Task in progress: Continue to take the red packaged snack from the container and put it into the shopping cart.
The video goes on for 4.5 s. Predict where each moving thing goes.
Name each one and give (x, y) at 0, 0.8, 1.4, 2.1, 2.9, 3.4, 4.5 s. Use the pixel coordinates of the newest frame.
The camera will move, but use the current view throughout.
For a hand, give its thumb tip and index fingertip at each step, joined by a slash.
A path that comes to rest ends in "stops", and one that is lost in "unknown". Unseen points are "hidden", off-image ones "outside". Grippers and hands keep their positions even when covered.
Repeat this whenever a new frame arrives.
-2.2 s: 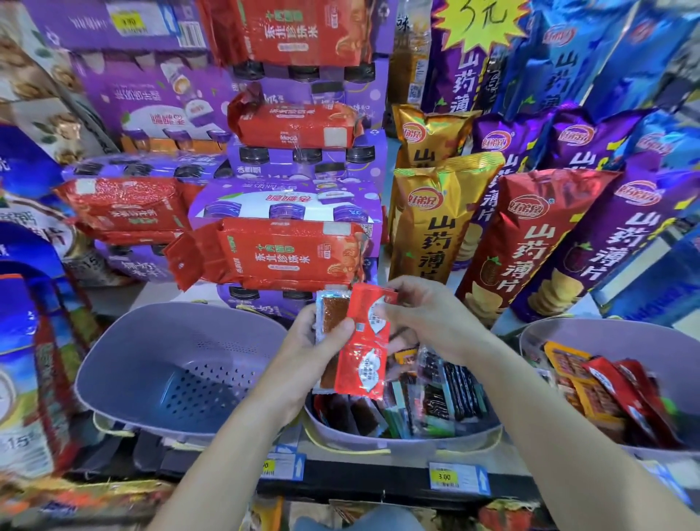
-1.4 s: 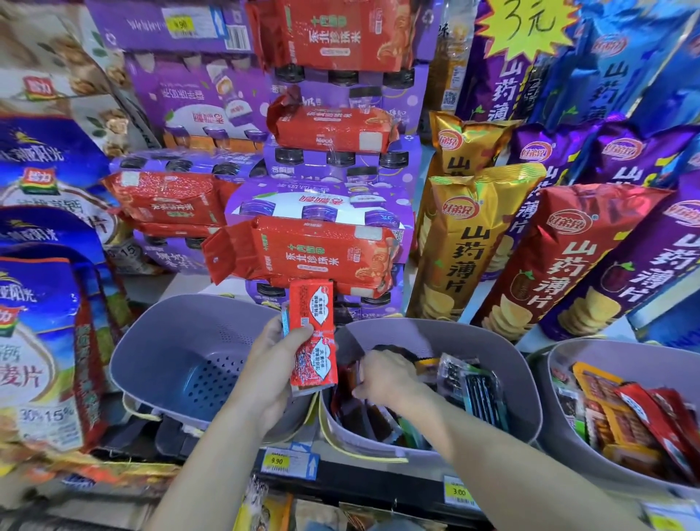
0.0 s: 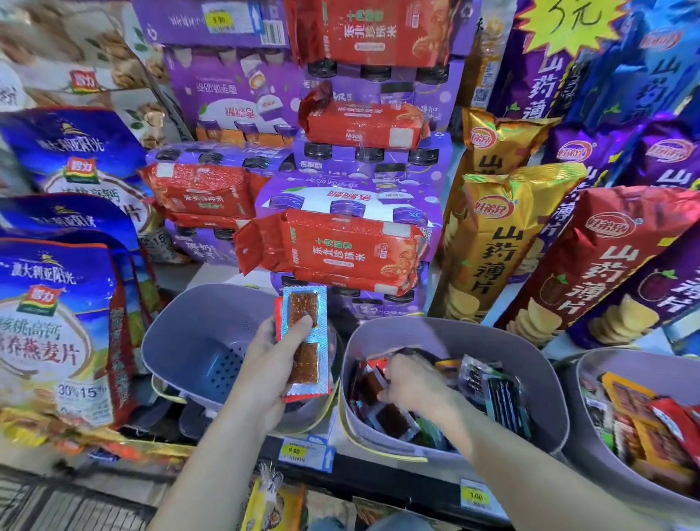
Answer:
bunch of red snack packets: (304, 343) (328, 342) (309, 343) (294, 349) (314, 349) (334, 349) (321, 348)
red twin snack packet: (385, 403) (366, 337) (335, 337) hidden hidden hidden hidden
red twin snack packet: hidden hidden hidden (368, 389) (391, 350) (351, 347) (332, 345)
red twin snack packet: hidden hidden hidden hidden hidden (415, 373) (404, 325)
left hand: (310, 316)/(304, 312) (341, 309)/(341, 306) (327, 324)/(318, 313) (307, 326)/(301, 318) (330, 326)/(322, 317) (356, 328)/(353, 315) (337, 324)/(331, 317)
right hand: (382, 395)/(395, 390) (372, 328)/(368, 325) (341, 326)/(342, 325) (355, 375)/(372, 383) (405, 327)/(409, 338) (364, 324)/(368, 332) (415, 325)/(405, 316)

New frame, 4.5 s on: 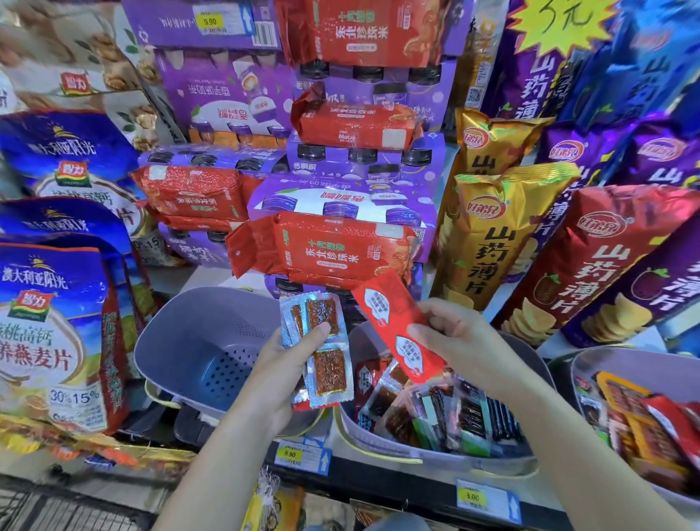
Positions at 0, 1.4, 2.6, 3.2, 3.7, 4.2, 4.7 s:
bunch of red snack packets: (315, 350) (284, 357) (300, 345) (300, 351) (284, 355) (284, 352) (292, 353)
red twin snack packet: (398, 326) (309, 350) (316, 323) hidden hidden hidden hidden
red twin snack packet: (387, 392) (382, 391) (349, 344) (321, 349) (303, 350) (303, 349) (312, 350)
red twin snack packet: (369, 378) (369, 378) (369, 378) (369, 378) (369, 386) (364, 386) (399, 365)
left hand: (330, 326)/(326, 319) (303, 337)/(292, 330) (328, 325)/(328, 321) (320, 337)/(320, 331) (299, 336)/(298, 328) (296, 339)/(298, 332) (308, 338)/(307, 332)
right hand: (409, 326)/(399, 318) (405, 361)/(386, 355) (355, 334)/(358, 345) (366, 320)/(364, 342) (378, 373)/(391, 376) (374, 378)/(384, 378) (412, 331)/(410, 334)

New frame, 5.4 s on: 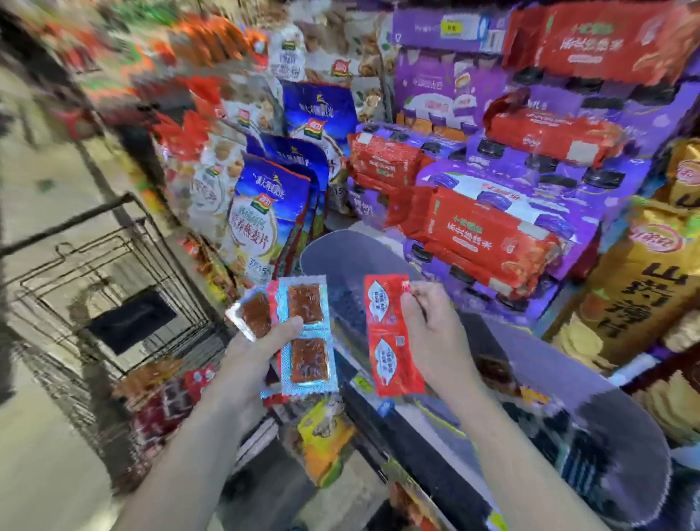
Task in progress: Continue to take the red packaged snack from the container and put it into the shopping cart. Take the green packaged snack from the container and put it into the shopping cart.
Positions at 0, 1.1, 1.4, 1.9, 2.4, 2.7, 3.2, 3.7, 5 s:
bunch of red snack packets: (284, 335) outside (25, 377) (120, 374) (165, 409) (165, 407) (183, 396) stops
red twin snack packet: (307, 334) outside (48, 367) hidden hidden hidden hidden hidden hidden
red twin snack packet: (393, 334) (63, 354) (96, 325) (151, 357) (192, 394) (202, 395) (210, 382) (210, 382) hidden
left hand: (300, 322)/(300, 314) outside (36, 361)/(40, 363) (132, 360)/(129, 362) (174, 392)/(156, 407) (170, 395)/(146, 412) (151, 400)/(130, 411) (96, 392)/(86, 392) (323, 383)/(320, 360)
right hand: (404, 296)/(398, 294) (70, 321)/(60, 323) (98, 302)/(92, 304) (151, 339)/(147, 341) (190, 377)/(189, 378) (191, 390)/(200, 377) (192, 383)/(202, 370) (161, 360)/(173, 343) (411, 444)/(454, 418)

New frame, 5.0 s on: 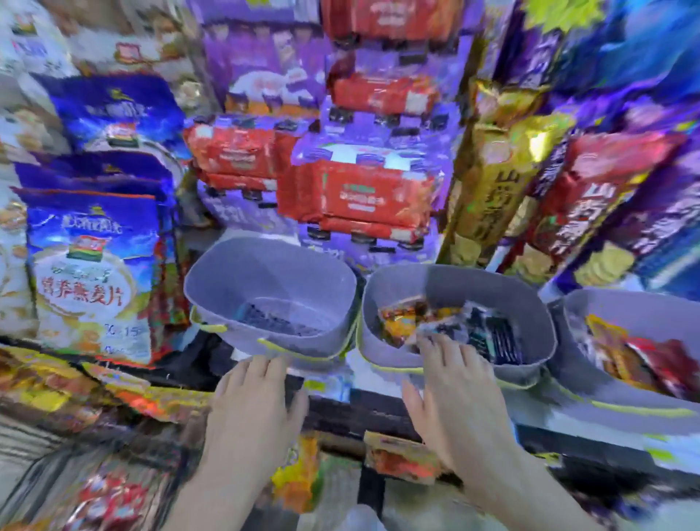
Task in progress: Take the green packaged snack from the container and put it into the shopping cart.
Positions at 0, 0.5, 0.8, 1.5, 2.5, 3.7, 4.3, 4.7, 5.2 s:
bunch of green snack packets: (487, 332) (487, 332) (482, 334) (487, 339) (445, 290) (417, 296) (413, 293) (414, 293) (422, 285)
green packet of dark sticks: hidden hidden hidden hidden hidden (437, 302) (418, 291) (418, 292) (430, 279)
green packet of dark sticks: hidden hidden hidden hidden hidden hidden (502, 333) (496, 327) (454, 306)
left hand: (296, 404)/(279, 383) (405, 286)/(390, 251) (401, 297)/(389, 263) (397, 301)/(389, 267) (457, 275)/(454, 281) (417, 267)/(428, 280) (426, 292)/(425, 285) (426, 291)/(426, 285) (439, 288)/(441, 293)
right hand: (406, 402)/(426, 358) (494, 334)/(494, 308) (493, 334)/(493, 311) (485, 326)/(486, 323) (459, 275)/(454, 274) (457, 294)/(449, 293) (492, 316)/(486, 311) (502, 346)/(498, 348) (465, 284)/(470, 293)

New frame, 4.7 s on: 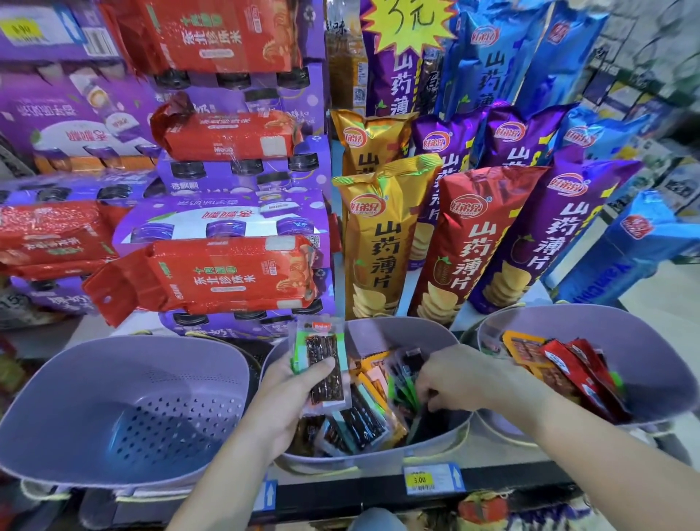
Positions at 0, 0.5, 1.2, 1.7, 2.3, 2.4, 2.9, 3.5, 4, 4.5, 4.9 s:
green packet of dark sticks: (324, 365) (332, 349) hidden hidden hidden hidden hidden hidden hidden hidden hidden
green packet of dark sticks: (416, 381) (361, 384) (334, 357) (328, 351) hidden hidden hidden hidden hidden hidden hidden
green packet of dark sticks: hidden hidden (404, 379) (389, 347) (339, 355) (340, 354) (339, 355) (330, 353) hidden hidden hidden
green packet of dark sticks: hidden hidden hidden hidden (417, 388) (411, 381) (406, 381) (378, 362) (364, 358) (334, 365) (327, 358)
left hand: (332, 362)/(332, 351) (343, 361)/(348, 361) (338, 359)/(341, 351) (335, 350)/(339, 348) (335, 359)/(336, 348) (335, 360)/(334, 347) (335, 360)/(335, 346) (328, 352)/(326, 340) (328, 351)/(329, 339) (344, 370)/(341, 350) (336, 363)/(332, 342)
right hand: (425, 402)/(423, 403) (370, 350)/(377, 359) (401, 383)/(415, 379) (394, 345)/(388, 349) (401, 355)/(415, 358) (400, 372)/(418, 376) (412, 360)/(404, 368) (396, 351)/(381, 348) (384, 347)/(368, 346) (354, 351)/(356, 343) (402, 364)/(404, 363)

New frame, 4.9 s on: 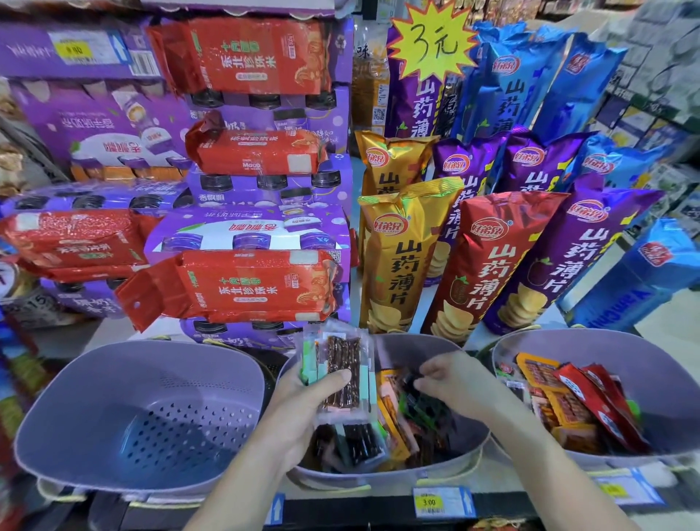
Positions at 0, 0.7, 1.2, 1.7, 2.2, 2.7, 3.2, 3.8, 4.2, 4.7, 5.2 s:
bunch of green snack packets: (337, 372) (336, 374) (334, 372) (339, 374) (339, 373) (333, 370) (325, 372) (284, 364) (282, 364) (294, 369) (276, 365)
green packet of dark sticks: (424, 403) (419, 368) (388, 373) (352, 376) (350, 373) (343, 369) hidden hidden hidden hidden hidden
green packet of dark sticks: hidden hidden hidden (420, 408) (410, 398) (426, 349) (343, 369) (295, 363) (295, 363) (298, 367) hidden
green packet of dark sticks: hidden hidden hidden (362, 442) (362, 442) (362, 442) (362, 442) (359, 426) (404, 390) (332, 364) (294, 363)
left hand: (353, 377)/(348, 357) (353, 376)/(348, 357) (351, 376)/(349, 355) (354, 378)/(346, 357) (351, 377)/(348, 357) (344, 371)/(339, 352) (339, 379)/(334, 359) (292, 369)/(287, 350) (295, 370)/(292, 353) (310, 376)/(306, 358) (288, 370)/(279, 350)
right hand: (416, 382)/(418, 381) (426, 354)/(422, 369) (395, 354)/(384, 361) (386, 351)/(391, 356) (411, 410)/(412, 398) (433, 349)/(426, 340) (348, 369)/(357, 374) (352, 434)/(375, 418) (398, 395)/(404, 386) (328, 357)/(347, 365) (340, 391)/(362, 400)

